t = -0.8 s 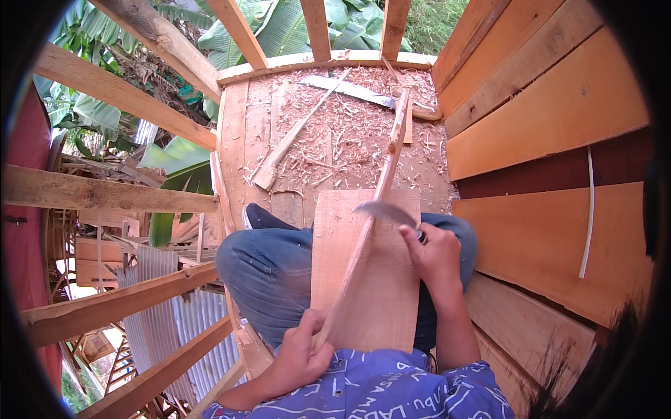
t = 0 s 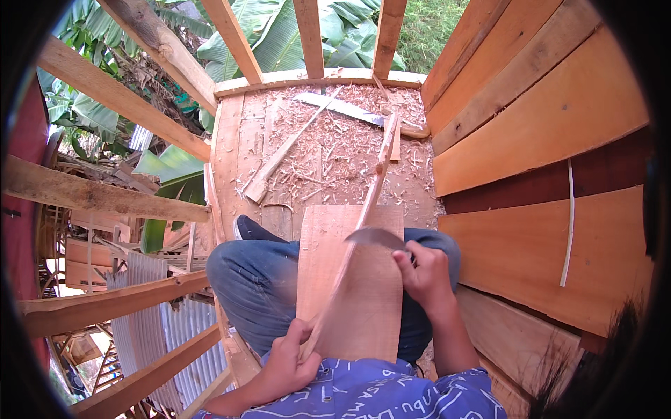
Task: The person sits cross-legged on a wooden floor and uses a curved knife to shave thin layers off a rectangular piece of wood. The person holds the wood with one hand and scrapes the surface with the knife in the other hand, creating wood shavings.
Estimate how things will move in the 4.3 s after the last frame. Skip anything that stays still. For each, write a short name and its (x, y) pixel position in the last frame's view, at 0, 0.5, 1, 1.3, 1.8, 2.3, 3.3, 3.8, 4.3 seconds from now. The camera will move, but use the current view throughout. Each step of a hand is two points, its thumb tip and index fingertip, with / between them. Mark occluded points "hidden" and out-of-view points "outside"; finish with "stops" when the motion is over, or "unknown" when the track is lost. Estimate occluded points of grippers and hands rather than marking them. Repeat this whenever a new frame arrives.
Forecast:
curved knife: (384, 239) (350, 263) (345, 277) (343, 281) (366, 240) (393, 200) (456, 188) (437, 200) (433, 193)
long notched wooden plank: (358, 233) (350, 233) (346, 238) (359, 239) (348, 250) (354, 237) (377, 258) (365, 251) (352, 243)
left hand: (317, 349)/(314, 326) (319, 344)/(315, 321) (314, 345)/(311, 321) (315, 349)/(315, 325) (313, 351)/(312, 326) (314, 353)/(313, 328) (332, 362)/(330, 326) (317, 353)/(318, 315) (300, 340)/(308, 300)
right hand: (381, 259)/(399, 261) (360, 275)/(384, 272) (360, 272)/(381, 272) (357, 282)/(377, 281) (368, 264)/(389, 269) (384, 236)/(392, 241) (439, 200)/(433, 215) (417, 208)/(414, 223) (417, 194)/(413, 202)

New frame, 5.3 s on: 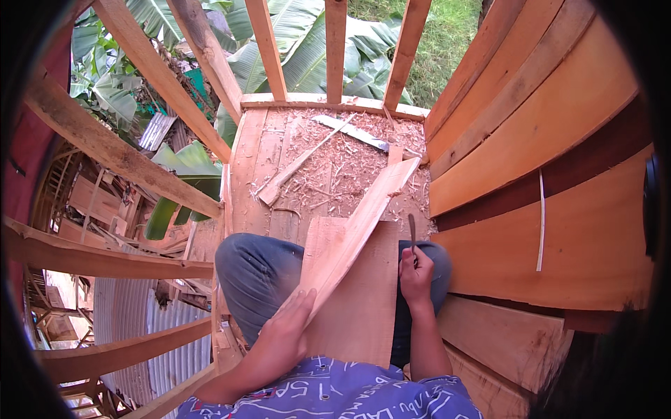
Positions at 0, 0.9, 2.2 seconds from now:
curved knife: (413, 235) (372, 280) (409, 247)
right hand: (399, 249)/(400, 261) (373, 288)/(398, 296) (411, 261)/(427, 277)

